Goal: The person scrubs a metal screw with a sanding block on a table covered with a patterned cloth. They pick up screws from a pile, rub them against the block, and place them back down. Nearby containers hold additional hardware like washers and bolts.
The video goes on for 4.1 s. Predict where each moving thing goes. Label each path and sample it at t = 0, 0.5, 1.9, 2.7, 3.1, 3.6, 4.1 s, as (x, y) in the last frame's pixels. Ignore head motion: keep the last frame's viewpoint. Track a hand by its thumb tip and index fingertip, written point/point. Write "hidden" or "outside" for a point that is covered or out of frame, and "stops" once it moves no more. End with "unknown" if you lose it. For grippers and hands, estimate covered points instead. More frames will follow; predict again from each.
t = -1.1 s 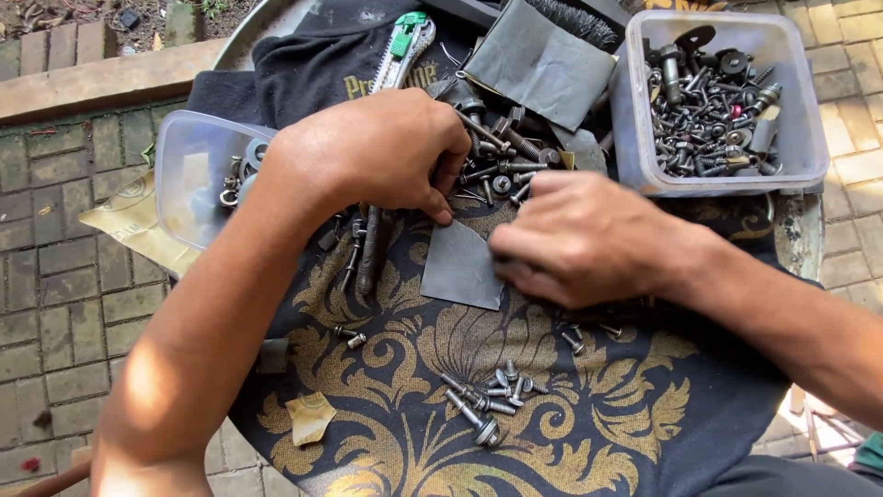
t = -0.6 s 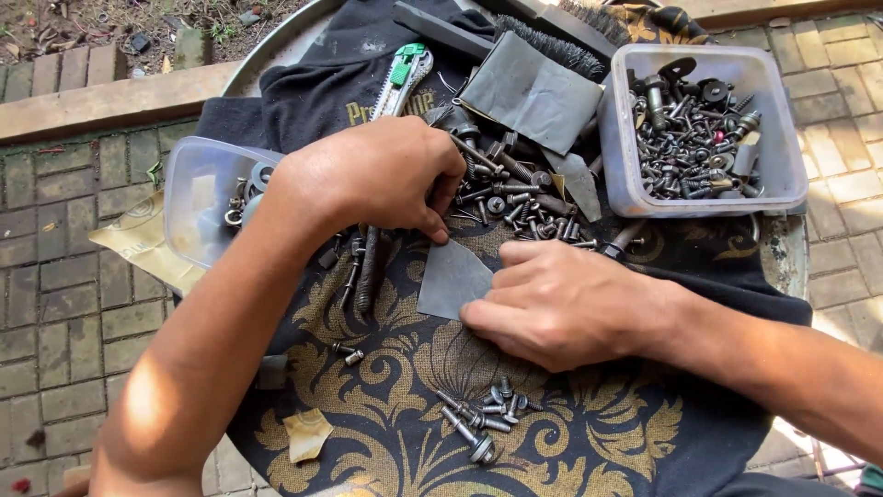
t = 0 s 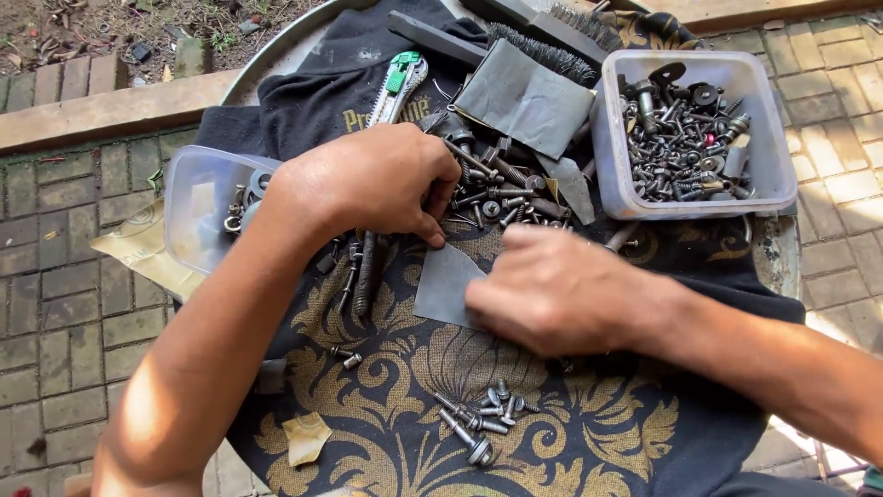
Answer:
flat-head metal screw: hidden hidden (487, 250) (550, 221) (513, 256) (472, 294) hidden
left hand: (431, 246)/(427, 217) (432, 246)/(427, 219) (445, 247)/(431, 223) stops
right hand: (473, 302)/(506, 318) (476, 274)/(493, 270) (488, 250)/(490, 247) (537, 199)/(547, 243) (518, 217)/(538, 249) (465, 297)/(484, 284) (467, 308)/(482, 293)

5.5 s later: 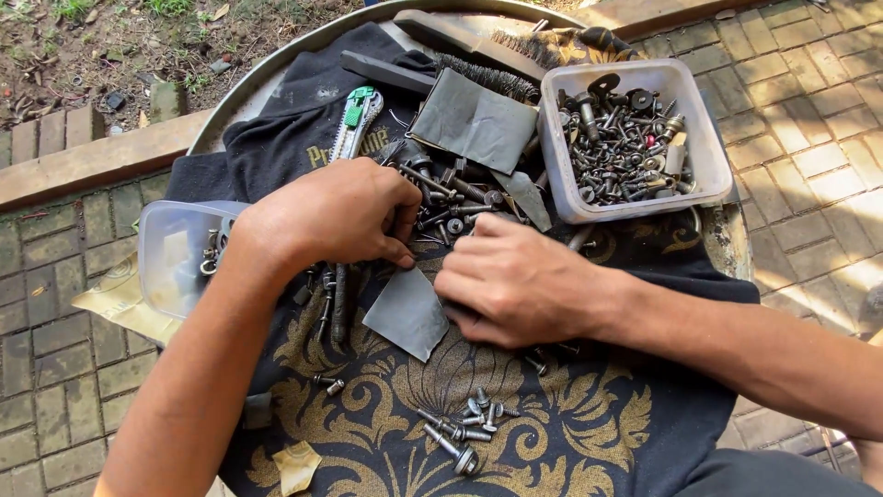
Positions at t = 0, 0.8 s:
right hand: (443, 307)/(456, 296) (449, 286)/(460, 277)

